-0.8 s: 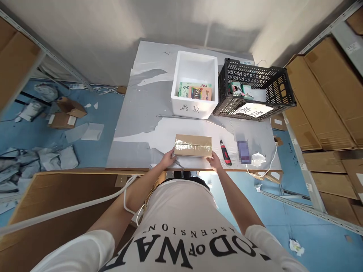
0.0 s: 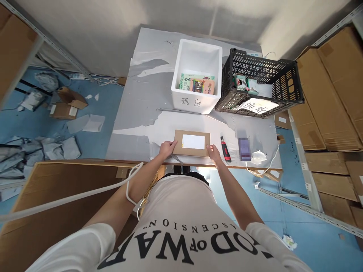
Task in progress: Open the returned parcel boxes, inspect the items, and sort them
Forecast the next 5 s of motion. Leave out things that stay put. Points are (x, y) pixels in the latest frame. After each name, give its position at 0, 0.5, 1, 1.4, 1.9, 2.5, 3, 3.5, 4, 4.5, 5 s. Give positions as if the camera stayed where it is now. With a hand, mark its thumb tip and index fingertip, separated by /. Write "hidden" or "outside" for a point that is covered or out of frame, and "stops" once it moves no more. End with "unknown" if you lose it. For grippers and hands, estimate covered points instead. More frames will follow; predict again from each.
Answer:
red and black utility knife: (225, 149) (225, 149) (225, 149) (225, 149) (225, 149) (225, 149) (225, 149) (225, 149) (225, 149) (224, 147) (221, 133)
left hand: (177, 141)/(175, 147) (175, 156)/(176, 148) (175, 143)/(175, 142) (177, 141)/(176, 145) (175, 153)/(176, 143) (175, 143)/(175, 143) (178, 145)/(176, 144) (173, 156)/(175, 146) (175, 142)/(175, 144) (179, 145)/(177, 145) (185, 157)/(189, 148)
right hand: (207, 145)/(208, 148) (205, 158)/(206, 152) (211, 148)/(211, 149) (211, 144)/(210, 147) (213, 149)/(211, 147) (210, 147)/(210, 145) (208, 145)/(206, 146) (205, 157)/(205, 149) (211, 146)/(211, 149) (219, 147)/(222, 146) (219, 137)/(220, 128)

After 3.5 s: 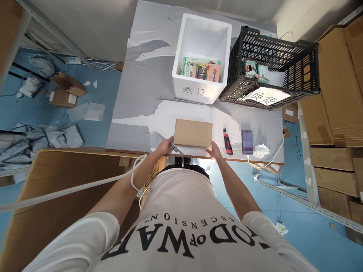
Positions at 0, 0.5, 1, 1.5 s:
red and black utility knife: (227, 142) (227, 142) (227, 140) (224, 125)
left hand: (174, 148)/(175, 138) (175, 134)/(176, 135) (180, 137)/(177, 136) (186, 149)/(190, 140)
right hand: (206, 150)/(207, 141) (213, 139)/(213, 141) (221, 140)/(224, 139) (222, 130)/(224, 120)

